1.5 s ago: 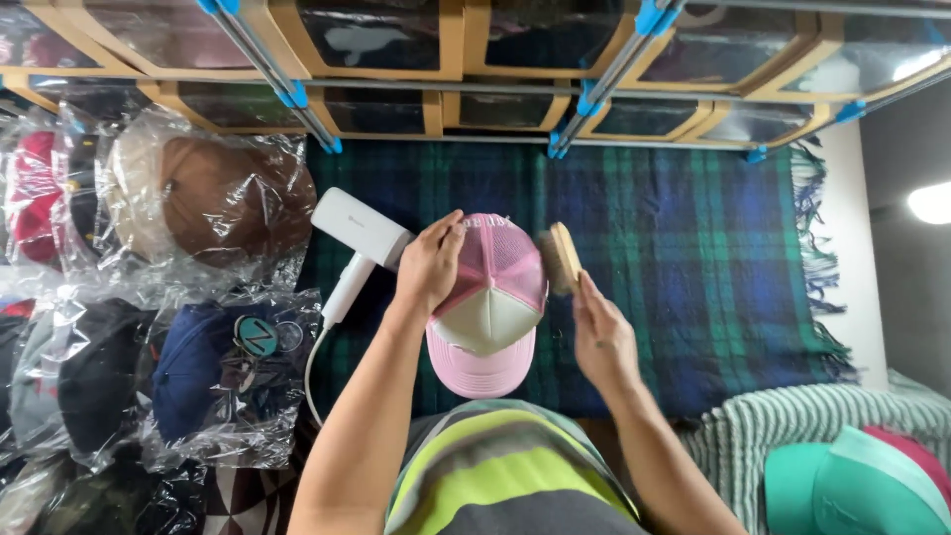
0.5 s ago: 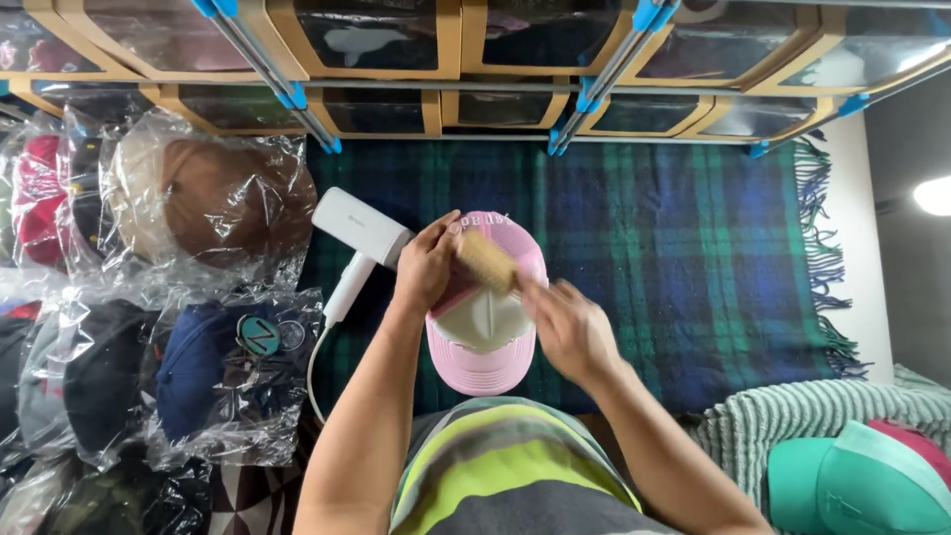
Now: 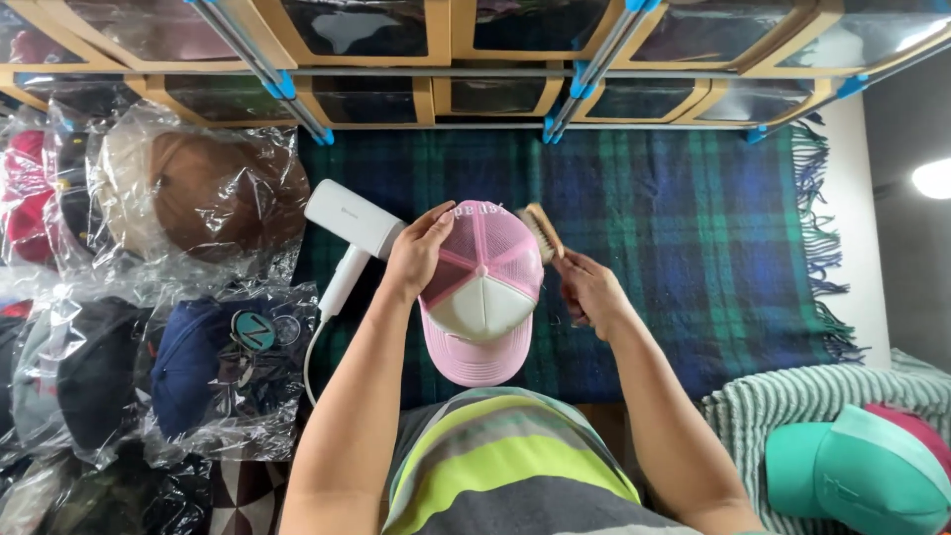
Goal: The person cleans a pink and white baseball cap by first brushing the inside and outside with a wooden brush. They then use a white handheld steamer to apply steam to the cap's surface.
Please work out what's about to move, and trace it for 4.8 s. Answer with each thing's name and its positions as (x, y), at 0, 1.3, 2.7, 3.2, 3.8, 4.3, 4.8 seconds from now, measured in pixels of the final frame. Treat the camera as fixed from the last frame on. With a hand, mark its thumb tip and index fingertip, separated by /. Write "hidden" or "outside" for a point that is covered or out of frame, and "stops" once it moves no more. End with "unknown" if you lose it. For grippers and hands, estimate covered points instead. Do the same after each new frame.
wooden brush: (545, 236) (566, 298) (536, 253) (561, 270) (534, 230) (552, 240) (568, 262)
right hand: (566, 259)/(564, 249) (570, 335)/(579, 307) (545, 296)/(549, 285) (577, 309)/(565, 316) (552, 270)/(553, 275) (543, 245)/(548, 254) (574, 301)/(569, 292)

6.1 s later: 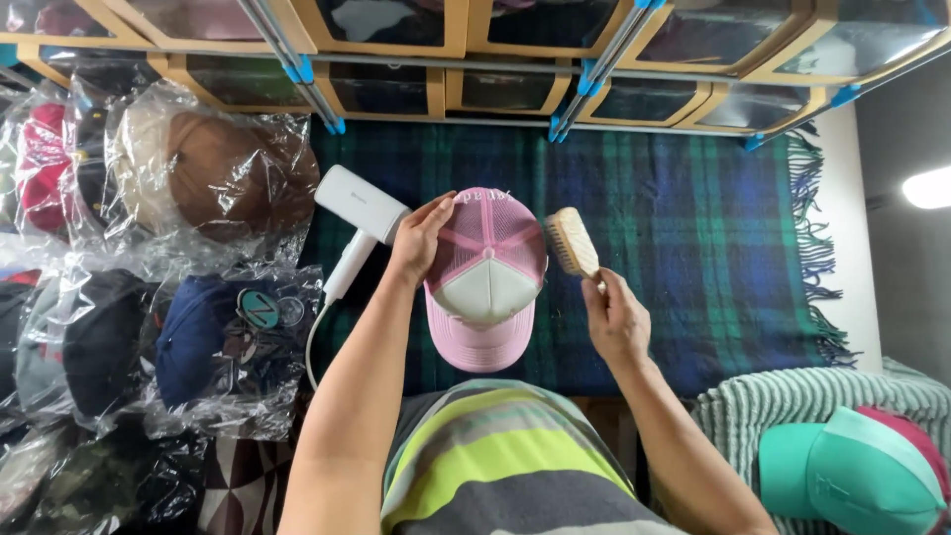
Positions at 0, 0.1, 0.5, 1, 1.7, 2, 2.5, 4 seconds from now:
wooden brush: (575, 247) (542, 301) (584, 289) (560, 276) (481, 231) (469, 199) (488, 180) (476, 195)
left hand: (450, 202)/(454, 196) (450, 201)/(454, 196) (451, 202)/(454, 196) (451, 201)/(455, 198) (459, 253)/(454, 243) (445, 218)/(437, 209) (457, 205)/(451, 209) (445, 226)/(454, 202)
right hand: (579, 290)/(585, 278) (560, 320)/(562, 312) (587, 326)/(597, 313) (571, 288)/(563, 298) (500, 265)/(498, 254) (521, 245)/(516, 240) (526, 206)/(513, 207) (531, 202)/(521, 203)

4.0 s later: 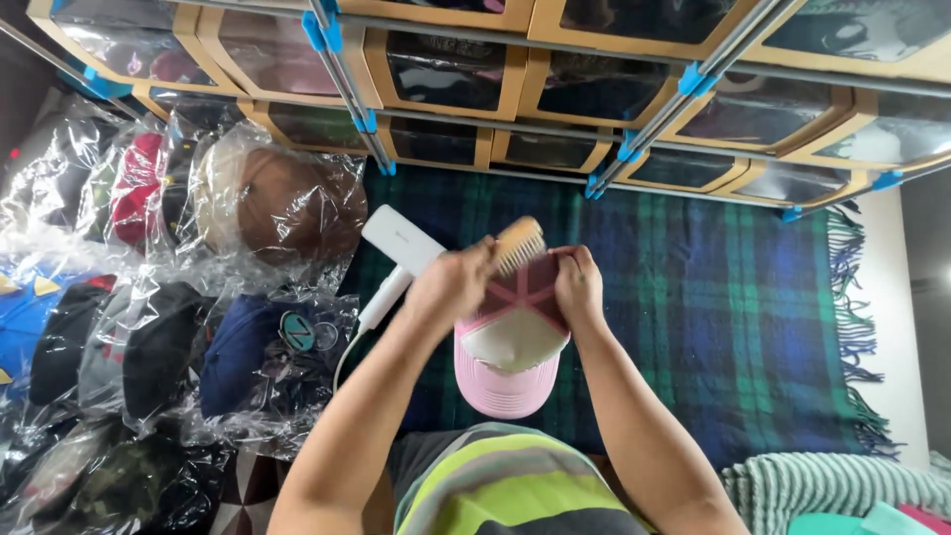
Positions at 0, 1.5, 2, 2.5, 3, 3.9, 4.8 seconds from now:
wooden brush: (514, 247) (491, 252) (458, 292) (465, 325) (490, 330) (459, 366) (471, 316)
left hand: (482, 273)/(492, 251) (464, 272)/(466, 253) (451, 329)/(442, 299) (462, 362)/(451, 335) (471, 365)/(457, 335) (441, 333)/(430, 340) (462, 350)/(453, 348)
right hand: (565, 256)/(555, 255) (548, 252)/(538, 247) (549, 243)/(539, 245) stops

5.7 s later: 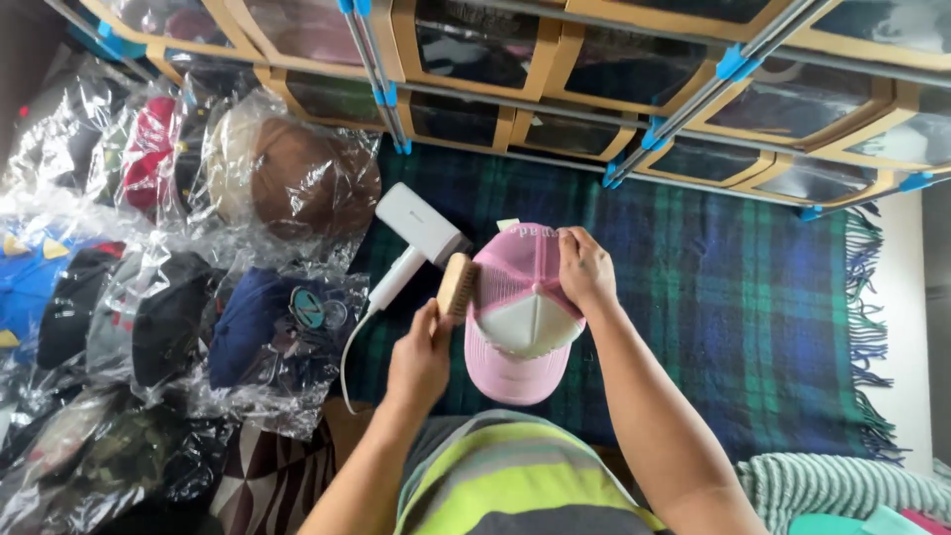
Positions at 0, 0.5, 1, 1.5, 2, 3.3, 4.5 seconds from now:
wooden brush: (455, 290) (448, 320) (532, 263) (519, 214) (545, 256) (490, 249) (459, 311)
left hand: (451, 317)/(442, 300) (443, 335)/(446, 338) (498, 282)/(501, 256) (502, 226)/(498, 223) (513, 261)/(518, 246) (472, 279)/(466, 268) (457, 341)/(449, 314)
right hand: (566, 241)/(563, 238) (568, 247)/(562, 240) (573, 229)/(561, 242) (575, 229)/(565, 245) (592, 242)/(579, 243) (556, 230)/(548, 224) (564, 228)/(557, 232)

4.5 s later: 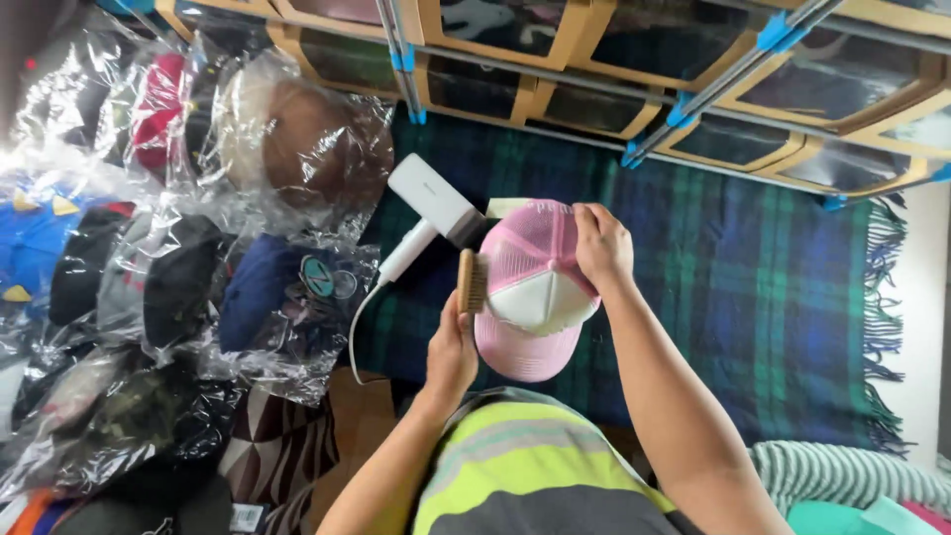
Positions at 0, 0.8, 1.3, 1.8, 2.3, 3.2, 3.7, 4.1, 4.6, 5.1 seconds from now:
wooden brush: (470, 285) (449, 272) (453, 294) (445, 284) (432, 275) (605, 247) (566, 318) (542, 379) (494, 342) (489, 369)
left hand: (466, 315)/(460, 288) (451, 309)/(436, 289) (430, 291)/(432, 289) (428, 308)/(426, 290) (444, 297)/(444, 315) (518, 216)/(525, 200) (516, 216)/(525, 199) (475, 229)/(490, 233) (452, 274)/(491, 299) (477, 298)/(483, 307)
right hand: (581, 205)/(573, 210) (582, 205)/(575, 210) (582, 203)/(573, 209) (582, 204)/(572, 209) (582, 212)/(581, 211) (622, 266)/(618, 267) (587, 358)/(593, 341) (569, 407)/(574, 388) (518, 377)/(520, 358) (530, 388)/(534, 374)

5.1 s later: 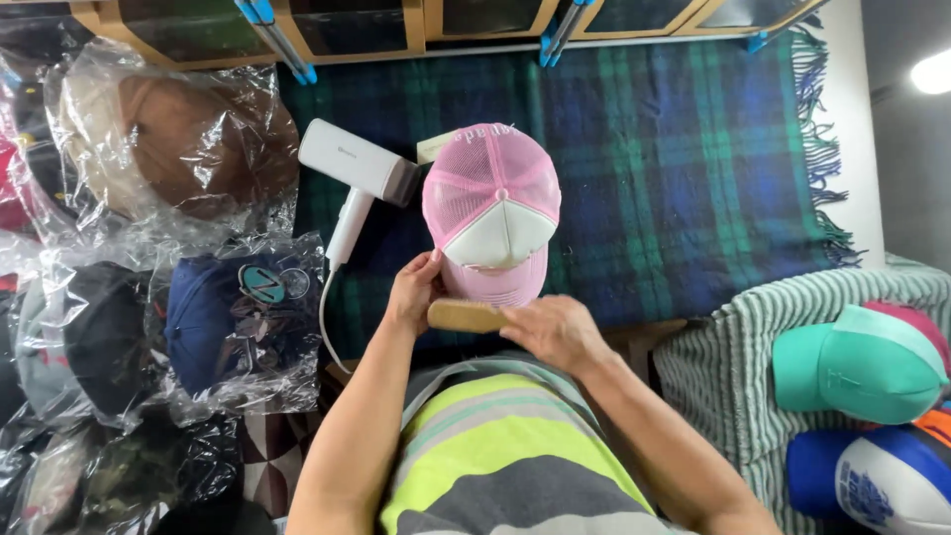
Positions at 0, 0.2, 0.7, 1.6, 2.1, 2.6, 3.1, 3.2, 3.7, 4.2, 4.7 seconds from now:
wooden brush: (471, 317) (574, 271) (568, 271) (536, 298) (496, 311) (494, 305) (515, 231) (594, 183) (571, 247) (627, 172) (618, 178)
left hand: (437, 250)/(447, 258) (438, 250)/(446, 257) (438, 250)/(447, 256) (431, 252)/(440, 258) (433, 252)/(442, 257) (436, 252)/(446, 255) (434, 253)/(443, 258) (434, 252)/(443, 258) (436, 251)/(445, 256) (438, 251)/(447, 255) (372, 220)/(345, 196)
right hand: (516, 321)/(517, 307) (587, 299)/(594, 286) (588, 294)/(592, 279) (573, 290)/(574, 280) (547, 295)/(551, 292) (536, 299)/(539, 286) (548, 266)/(560, 270) (592, 230)/(600, 241) (587, 273)/(578, 283) (624, 217)/(634, 194) (530, 200)/(550, 158)

